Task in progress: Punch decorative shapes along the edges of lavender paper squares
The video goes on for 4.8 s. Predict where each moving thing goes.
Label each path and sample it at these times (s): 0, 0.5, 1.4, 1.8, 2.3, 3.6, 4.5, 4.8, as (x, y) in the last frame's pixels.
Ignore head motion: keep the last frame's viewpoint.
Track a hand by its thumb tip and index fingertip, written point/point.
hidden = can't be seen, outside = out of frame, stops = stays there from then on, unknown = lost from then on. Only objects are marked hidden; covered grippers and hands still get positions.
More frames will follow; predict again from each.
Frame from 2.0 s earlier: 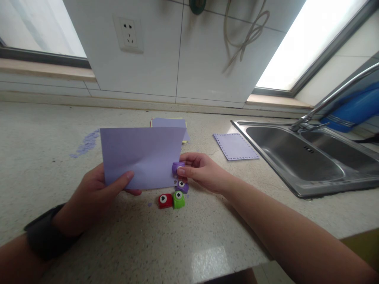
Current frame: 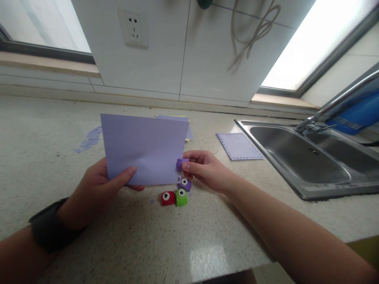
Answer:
lavender paper square: (144, 151) (145, 152) (144, 151) (146, 151) (147, 152) (146, 152) (155, 150) (168, 167)
left hand: (138, 169)/(134, 164) (139, 168)/(134, 165) (137, 168)/(134, 164) (139, 168)/(136, 163) (139, 168)/(136, 163) (140, 166)/(136, 163) (136, 163)/(134, 154) (143, 159)/(142, 136)
right hand: (179, 166)/(180, 166) (178, 166)/(179, 167) (182, 166)/(180, 162) (180, 167)/(180, 166) (178, 167)/(179, 166) (174, 166)/(176, 165) (184, 168)/(185, 170) (211, 134)/(194, 146)

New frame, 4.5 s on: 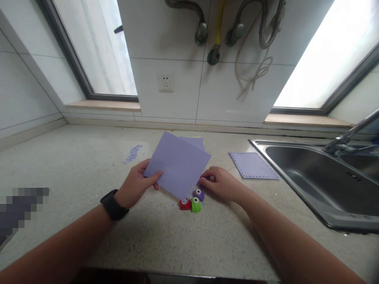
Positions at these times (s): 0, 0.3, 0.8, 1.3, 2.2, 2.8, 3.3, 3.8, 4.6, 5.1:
lavender paper square: (177, 165) (186, 177) (202, 154) (201, 153) (202, 154) (190, 153) (167, 138) stops
purple craft punch: hidden hidden (203, 183) (203, 183) (203, 183) (203, 183) (203, 183) (203, 183) (202, 181) (205, 197)
left hand: (165, 173)/(163, 167) (170, 170)/(170, 154) (179, 156)/(180, 152) (185, 166)/(181, 172) (184, 167)/(180, 173) (186, 168)/(183, 171) (168, 153)/(169, 154) stops
right hand: (199, 181)/(199, 184) (219, 154)/(206, 163) (217, 159)/(211, 159) (216, 157)/(212, 158) (217, 157)/(215, 161) (220, 153)/(216, 153) (207, 165)/(205, 163) (211, 178)/(206, 181) (204, 183)/(200, 176) (206, 212)/(195, 189)

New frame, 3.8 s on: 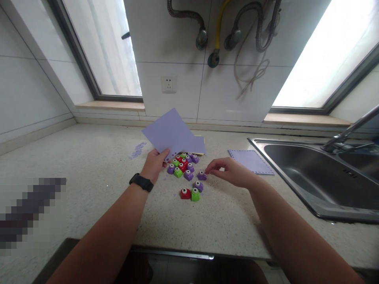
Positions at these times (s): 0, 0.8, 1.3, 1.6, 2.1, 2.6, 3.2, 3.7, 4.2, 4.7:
purple craft punch: (201, 175) (201, 175) (204, 187) (208, 186) hidden hidden hidden hidden hidden (195, 196)
purple craft punch: (198, 186) (198, 186) (198, 186) (201, 189) (200, 200) (200, 186) (194, 194) (192, 195) (190, 195) (187, 196)
green craft punch: (195, 195) (195, 195) (195, 195) (195, 195) (191, 200) (192, 189) (186, 197) (181, 197) (178, 194) (179, 194)
red craft punch: (185, 193) (185, 193) (185, 193) (185, 193) (185, 193) (185, 193) (185, 193) (173, 196) (172, 196) (171, 194)
right hand: (209, 171)/(205, 174) (203, 176)/(200, 170) (205, 200)/(195, 181) (201, 196)/(195, 191) (190, 216)/(192, 196) (195, 193)/(190, 185) (189, 202)/(186, 194) (175, 204)/(176, 191) (171, 199)/(174, 190) (188, 182)/(191, 177)

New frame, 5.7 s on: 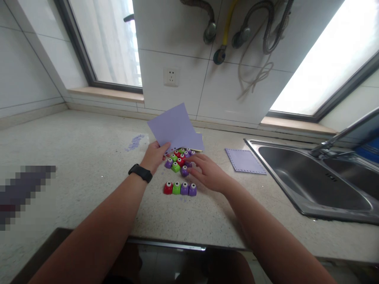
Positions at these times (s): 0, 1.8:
red craft punch: (181, 156) (220, 144)
right hand: (187, 169)/(183, 163) (225, 143)/(225, 142)

